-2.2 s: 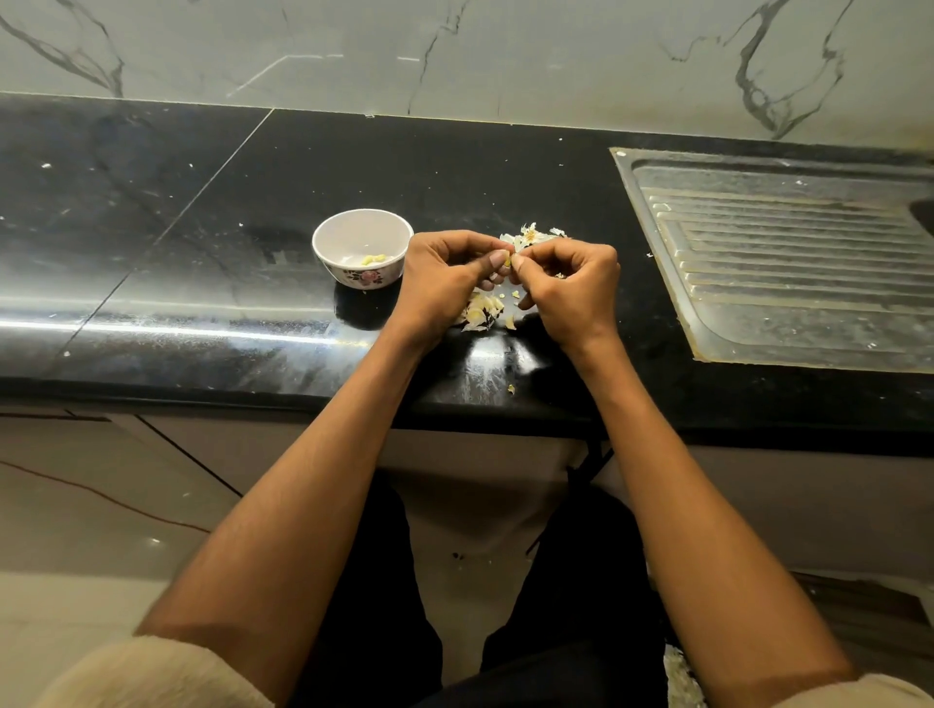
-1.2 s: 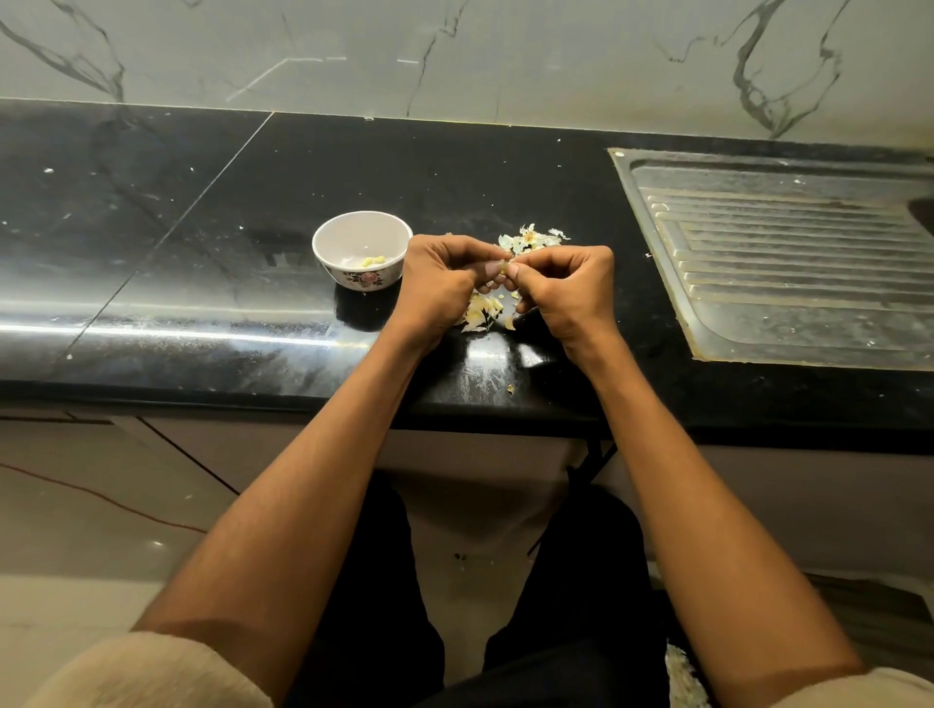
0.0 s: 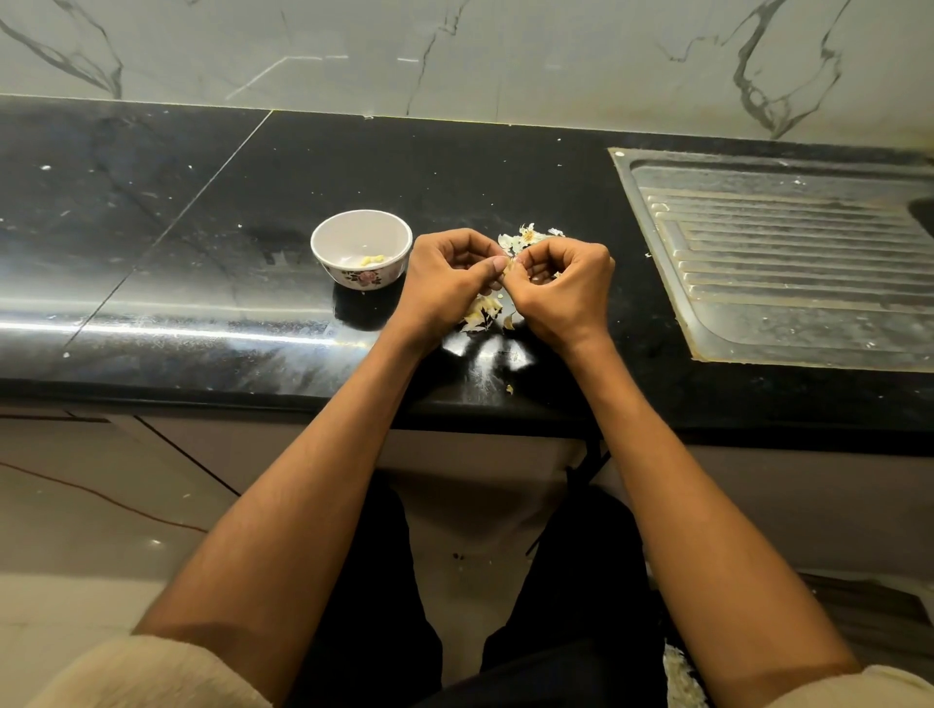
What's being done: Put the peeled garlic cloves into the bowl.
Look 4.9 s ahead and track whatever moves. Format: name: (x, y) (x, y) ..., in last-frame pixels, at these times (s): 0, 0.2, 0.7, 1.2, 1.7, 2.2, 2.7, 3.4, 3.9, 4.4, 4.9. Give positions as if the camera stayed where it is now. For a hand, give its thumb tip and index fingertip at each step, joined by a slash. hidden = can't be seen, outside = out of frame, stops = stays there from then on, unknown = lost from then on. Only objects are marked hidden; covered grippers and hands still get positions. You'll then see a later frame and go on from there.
right hand: (506, 264)/(514, 274) (515, 264)/(517, 271) (511, 262)/(510, 268) (510, 268)/(510, 276) (510, 271)/(515, 284) (515, 267)/(517, 276) (509, 260)/(518, 274) (537, 235)/(531, 266) (540, 254)/(529, 244) (542, 267)/(539, 264) (502, 257)/(507, 250)

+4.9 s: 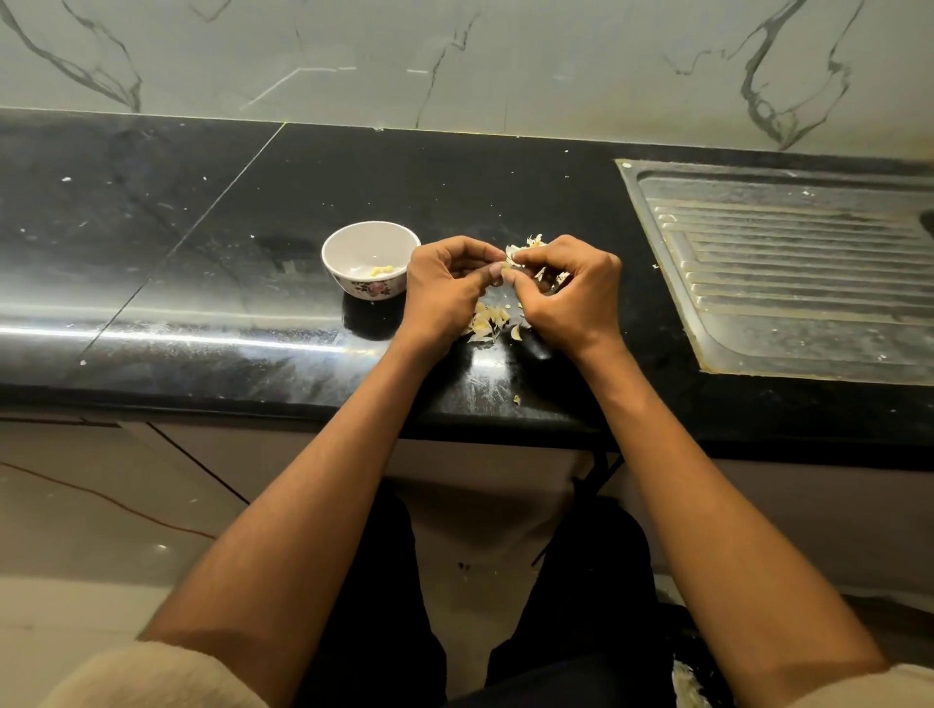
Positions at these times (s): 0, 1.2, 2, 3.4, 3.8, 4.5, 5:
right hand: (510, 268)/(515, 261) (515, 269)/(520, 270) (502, 266)/(519, 267) (508, 268)/(521, 274) (527, 268)/(523, 254) (518, 270)/(520, 272) (518, 281)/(521, 287)

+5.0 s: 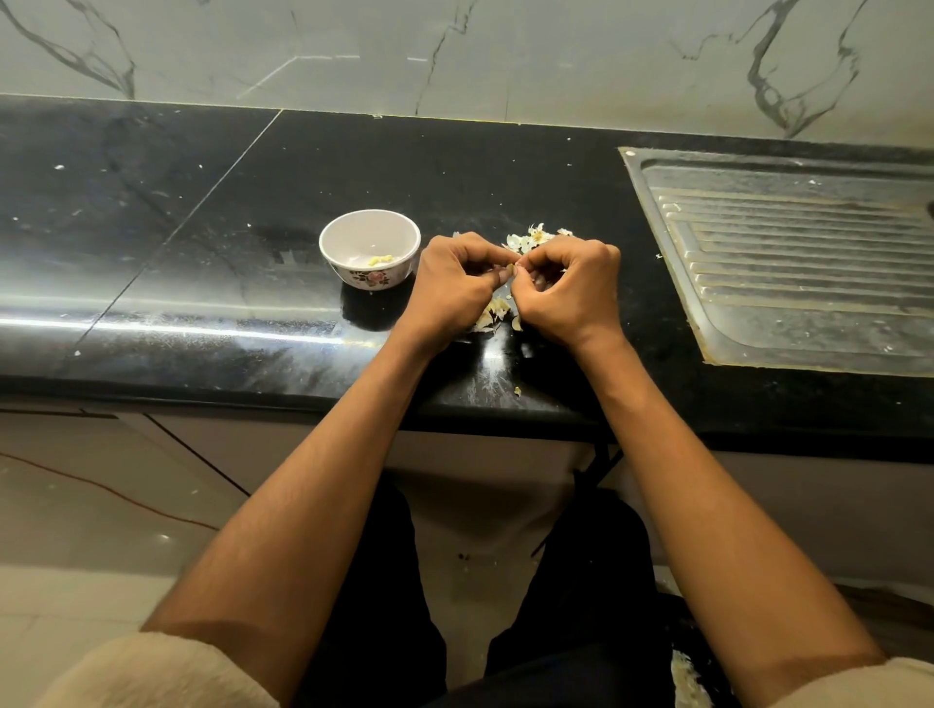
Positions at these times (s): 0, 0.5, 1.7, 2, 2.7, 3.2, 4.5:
left hand: (507, 276)/(518, 256) (508, 275)/(519, 257) (501, 272)/(508, 259) (505, 270)/(504, 255) (502, 276)/(498, 249) (502, 278)/(504, 256) (508, 279)/(503, 264)
right hand: (520, 271)/(522, 277) (521, 266)/(522, 276) (529, 256)/(527, 266) (534, 249)/(537, 266) (511, 263)/(513, 264) (509, 268)/(514, 265) (514, 265)/(513, 257)

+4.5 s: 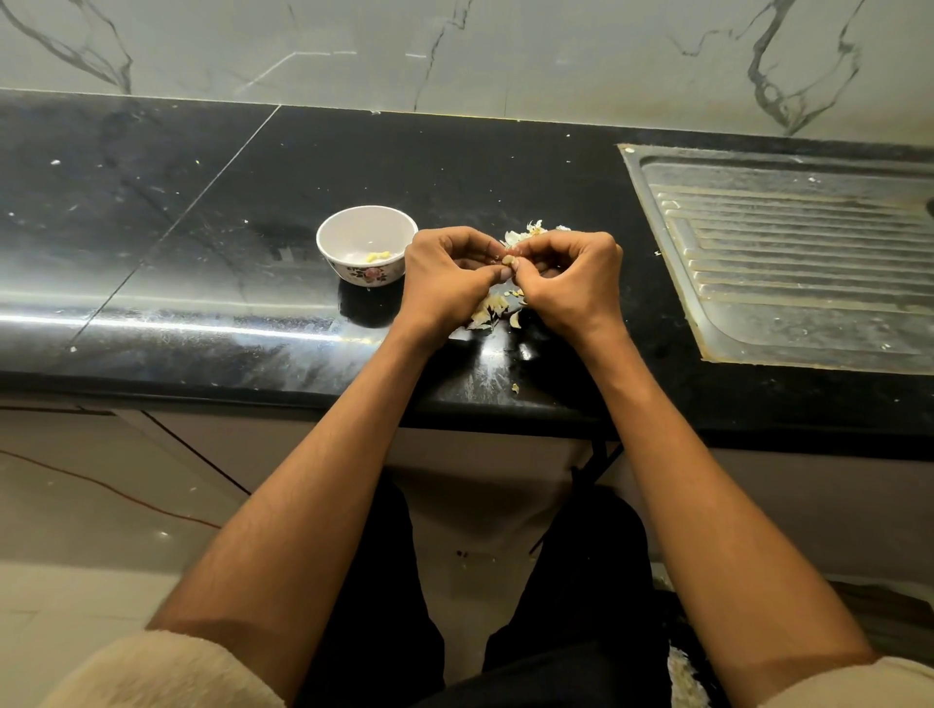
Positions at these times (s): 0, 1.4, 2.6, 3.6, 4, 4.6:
left hand: (506, 276)/(502, 261) (502, 272)/(498, 263) (504, 263)/(506, 257) (497, 255)/(502, 259) (503, 263)/(507, 261) (496, 255)/(505, 261)

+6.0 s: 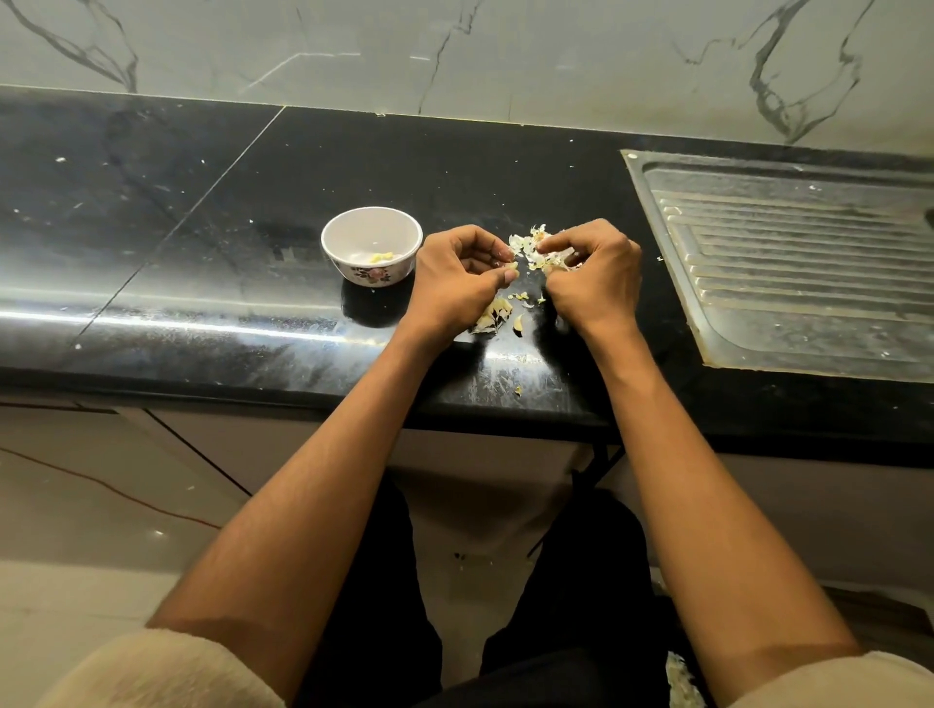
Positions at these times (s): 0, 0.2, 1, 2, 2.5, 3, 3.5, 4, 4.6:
small garlic clove: (511, 267) (512, 267) (512, 267) (521, 257) (415, 204) (401, 212) hidden hidden hidden
small unpeeled garlic clove: (518, 324) (518, 324) (518, 324) (518, 324) (518, 324) (518, 324) (518, 324) (519, 309) (541, 245)
left hand: (510, 278)/(505, 262) (511, 280)/(505, 262) (511, 280)/(504, 262) (502, 269)/(498, 254) (488, 271)/(494, 250) (495, 263)/(491, 241) (469, 270)/(500, 238) (471, 276)/(502, 248) (486, 282)/(502, 265)
right hand: (547, 263)/(540, 249) (539, 242)/(544, 256) (535, 257)/(539, 260) (518, 262)/(529, 254) (423, 214)/(412, 196) (418, 221)/(390, 203) (519, 287)/(506, 266) (522, 310)/(511, 298) (541, 245)/(538, 241)

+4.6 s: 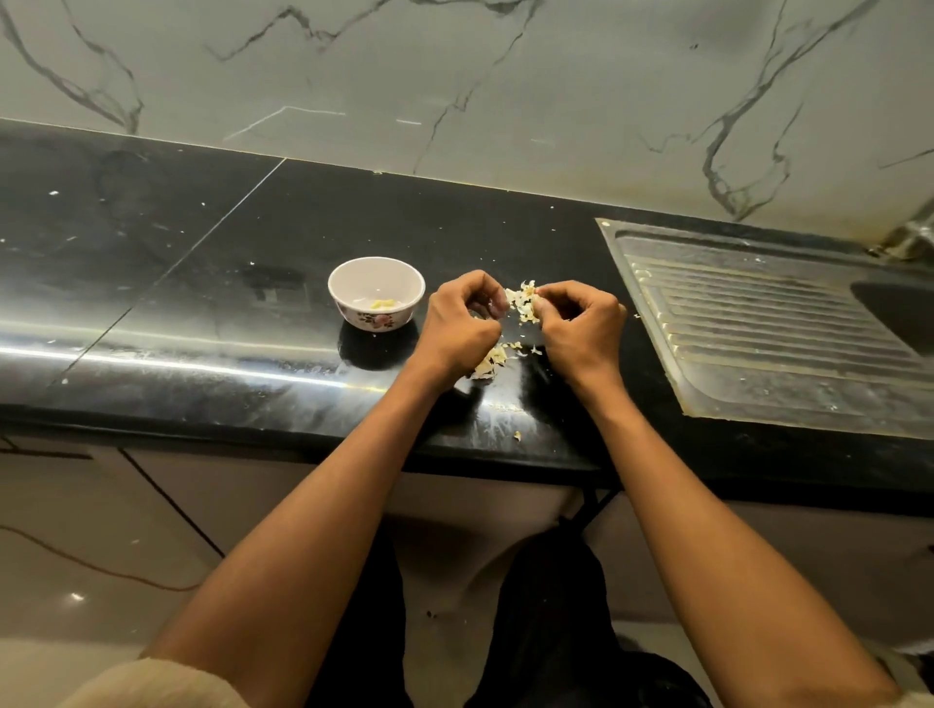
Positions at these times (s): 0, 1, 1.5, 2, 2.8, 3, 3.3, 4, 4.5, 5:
small unpeeled garlic clove: (536, 299) (547, 287) (510, 271) (528, 263) (528, 261) (528, 261) (527, 264) (524, 260) (520, 260) (520, 272)
left hand: (484, 331)/(501, 316) (480, 330)/(495, 312) (488, 301)/(496, 272) (518, 276)/(530, 267) (522, 272)/(522, 264) (521, 274)/(522, 267) (523, 277)/(524, 266) (520, 264)/(521, 263) (520, 270)/(523, 269) (522, 266)/(516, 273)
right hand: (535, 299)/(533, 296) (550, 288)/(548, 288) (511, 269)/(525, 274) (531, 263)/(543, 269) (529, 266)/(533, 267) (529, 266)/(534, 266) (530, 271)/(531, 271) (526, 262)/(528, 268) (518, 263)/(528, 271) (525, 278)/(520, 274)

